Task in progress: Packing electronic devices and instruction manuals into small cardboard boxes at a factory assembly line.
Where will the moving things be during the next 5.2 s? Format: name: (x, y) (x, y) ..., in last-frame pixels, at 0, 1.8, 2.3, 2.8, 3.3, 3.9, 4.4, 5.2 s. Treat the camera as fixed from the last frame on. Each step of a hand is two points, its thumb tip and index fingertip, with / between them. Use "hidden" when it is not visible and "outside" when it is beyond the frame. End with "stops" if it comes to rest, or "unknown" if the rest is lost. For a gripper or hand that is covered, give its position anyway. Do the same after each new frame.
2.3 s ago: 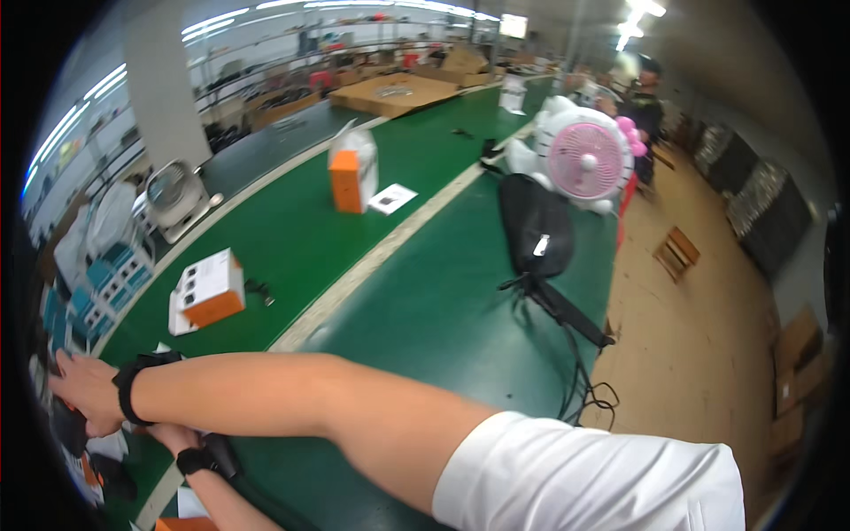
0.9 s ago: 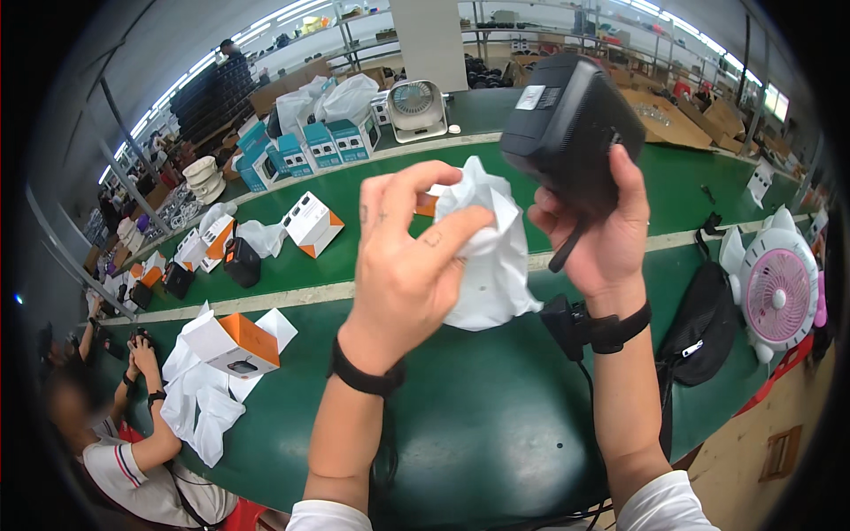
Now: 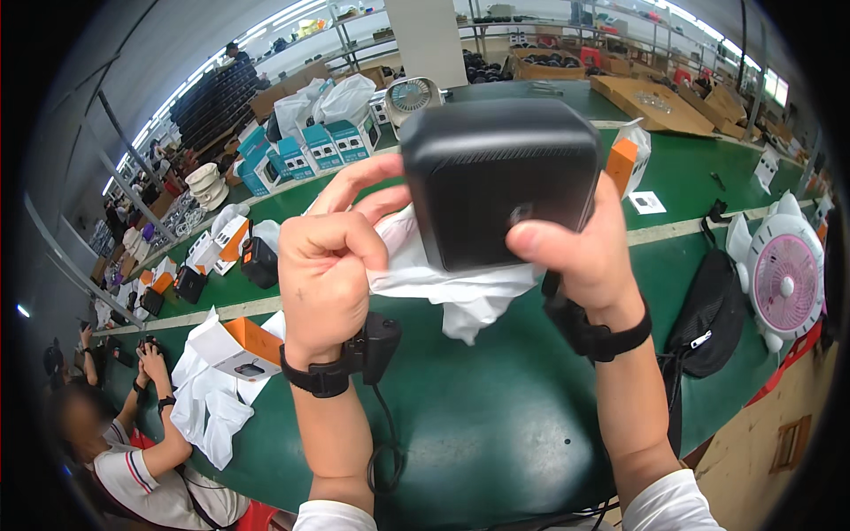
white plastic bag: (445, 281) (522, 84) (594, 110) (440, 234) (576, 135) (745, 134) (724, 145) (527, 240)
white and orange cardboard box: hidden hidden (508, 225) (493, 310) (504, 280) (485, 127) (537, 193) (529, 330)
left hand: (372, 259)/(384, 269) (489, 158)/(488, 158) (474, 232)/(483, 224) (448, 308)/(460, 282) (459, 279)/(453, 262) (496, 152)/(516, 147) (552, 182)/(540, 181) (474, 344)/(459, 331)
right hand: (509, 233)/(505, 156) (620, 131)/(630, 110) (671, 121)/(638, 105) (473, 244)/(454, 214) (609, 158)/(596, 129) (792, 176)/(776, 143) (791, 182)/(776, 143) (520, 277)/(513, 227)

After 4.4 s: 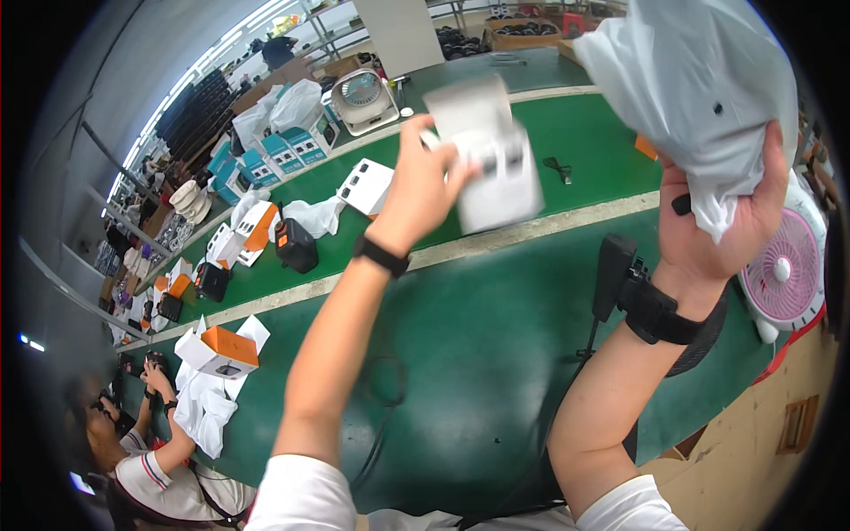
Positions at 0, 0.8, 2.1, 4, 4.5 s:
white plastic bag: (697, 100) (470, 225) (625, 93) (625, 93) hidden
white and orange cardboard box: (491, 170) (506, 308) (624, 120) stops
black device with orange buttons: (295, 246) (295, 246) (413, 247) hidden hidden
white plastic bag: (315, 215) (315, 215) (315, 215) (443, 183) (661, 93)
left hand: (461, 168)/(450, 168) (393, 342)/(374, 330) (382, 267)/(376, 230) (395, 218)/(419, 185) (499, 125)/(482, 110)
right hand: (772, 140)/(742, 83) (384, 289)/(380, 236) (398, 266)/(366, 224) (458, 252)/(471, 192) (676, 115)/(657, 106)

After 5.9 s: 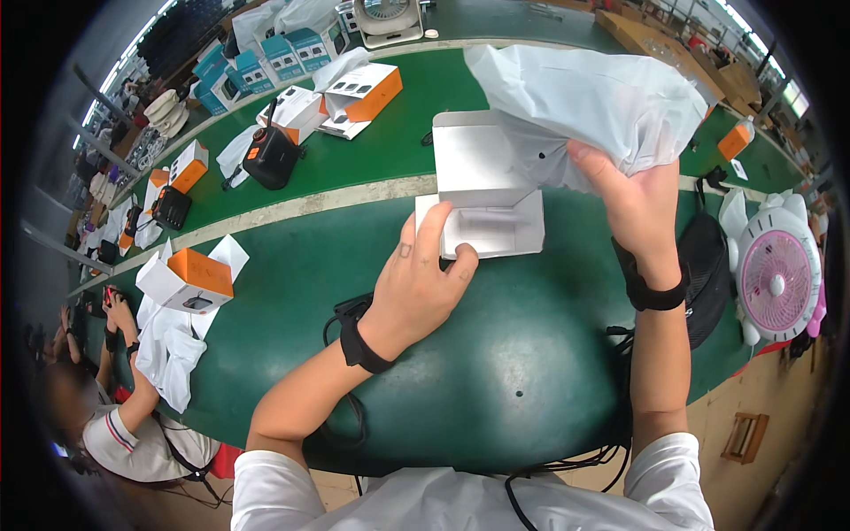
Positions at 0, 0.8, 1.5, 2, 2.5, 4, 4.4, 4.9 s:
white plastic bag: (591, 113) (640, 100) (770, 126) (566, 147) (510, 201) hidden hidden hidden
white and orange cardboard box: (489, 212) (475, 197) (516, 218) (525, 252) (539, 198) (658, 85) stops
black device with orange buttons: (271, 157) (271, 157) (271, 157) (271, 157) (271, 157) (705, 94) (607, 157) (603, 216)
white plastic bag: (236, 155) (236, 155) (236, 155) (236, 155) (236, 155) (450, 88) (424, 261) (447, 228)
left hand: (461, 261)/(465, 248) (479, 258)/(475, 235) (498, 148)/(445, 99) (477, 198)/(473, 160) (485, 181)/(483, 148) (379, 96)/(380, 92) (406, 243)/(385, 215) (427, 198)/(425, 204)
right hand: (575, 150)/(584, 111) (634, 135)/(644, 92) (803, 159)/(782, 117) (554, 195)/(554, 131) (529, 250)/(537, 223) (643, 128)/(626, 120) (589, 147)/(567, 143) (588, 215)/(555, 167)

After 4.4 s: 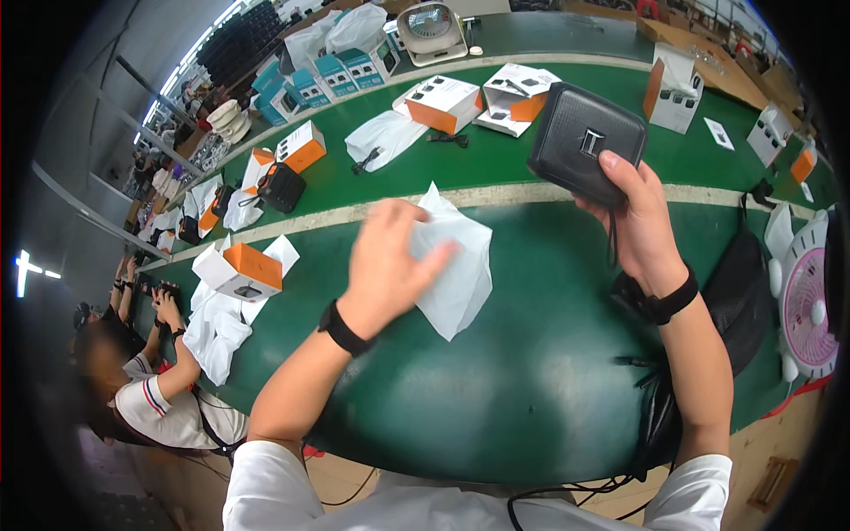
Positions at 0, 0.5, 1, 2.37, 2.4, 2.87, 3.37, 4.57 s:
black device with orange buttons: (587, 143) (577, 196) (535, 228) hidden hidden hidden hidden hidden
white plastic bag: (452, 263) (461, 224) (459, 111) hidden hidden hidden hidden (774, 97)
white and orange cardboard box: (513, 100) (513, 100) (513, 100) (557, 102) (558, 101) (567, 108) (415, 53) (423, 117)
left hand: (441, 249)/(423, 222) (457, 204)/(456, 210) (501, 219)/(494, 223) (539, 95)/(530, 84) (535, 90)/(529, 86) (588, 83)/(593, 75) (421, 90)/(427, 80) (393, 85)/(384, 66)
right hand: (608, 151)/(592, 150) (593, 211)/(567, 169) (544, 255)/(557, 181) unknown

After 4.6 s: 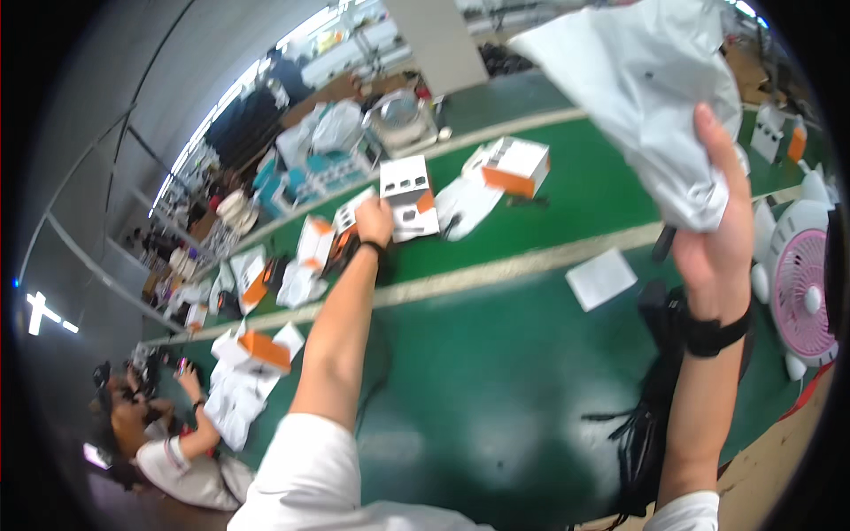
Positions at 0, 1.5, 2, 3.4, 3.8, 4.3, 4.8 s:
white plastic bag: (651, 106) (613, 103) (666, 105) (546, 139) (632, 115) (603, 134) (495, 323)
white and orange cardboard box: (408, 196) hidden (496, 53) (428, 74) (473, 104) (733, 144) (733, 144)
white instruction manual: hidden hidden hidden hidden (507, 445) (510, 503) (510, 503)
left hand: (370, 175)/(359, 157) (490, 152)/(484, 140) (450, 158)/(434, 173) (396, 142)/(402, 166) (407, 138)/(396, 149) (534, 308)/(549, 284) (493, 355)/(500, 321)
right hand: (728, 110)/(687, 84) (678, 121)/(630, 97) (737, 143)/(592, 89) (624, 141)/(585, 124) (703, 123)/(644, 96) (682, 122)/(622, 104) (590, 370)/(570, 270)

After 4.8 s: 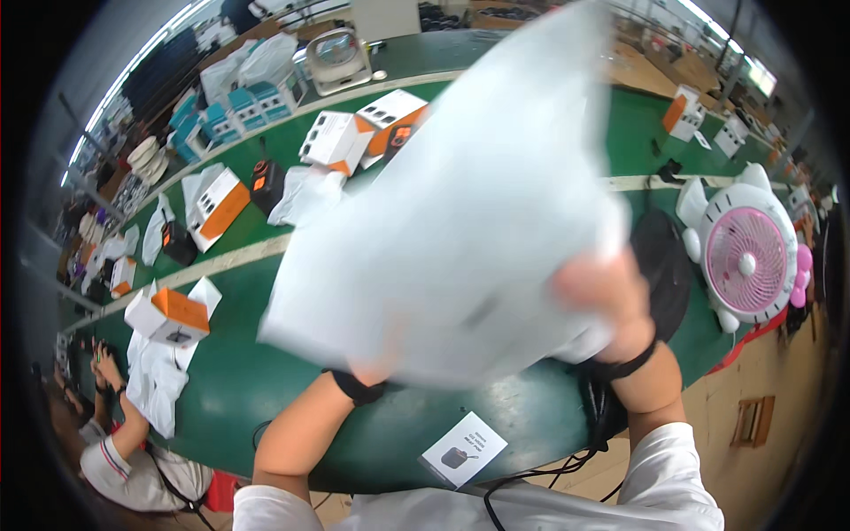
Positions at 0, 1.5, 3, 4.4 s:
black device with orange buttons: (400, 141) (400, 141) (595, 127) hidden
white plastic bag: (512, 130) (512, 130) (561, 90) (733, 124)
white and orange cardboard box: hidden (581, 108) (581, 108) (621, 108)
left hand: (424, 295)/(438, 255) (389, 140)/(387, 134) (590, 56)/(584, 64) (618, 111)/(613, 105)
right hand: (558, 268)/(525, 191) (473, 140)/(446, 125) (600, 160)/(626, 104) (753, 148)/(751, 139)

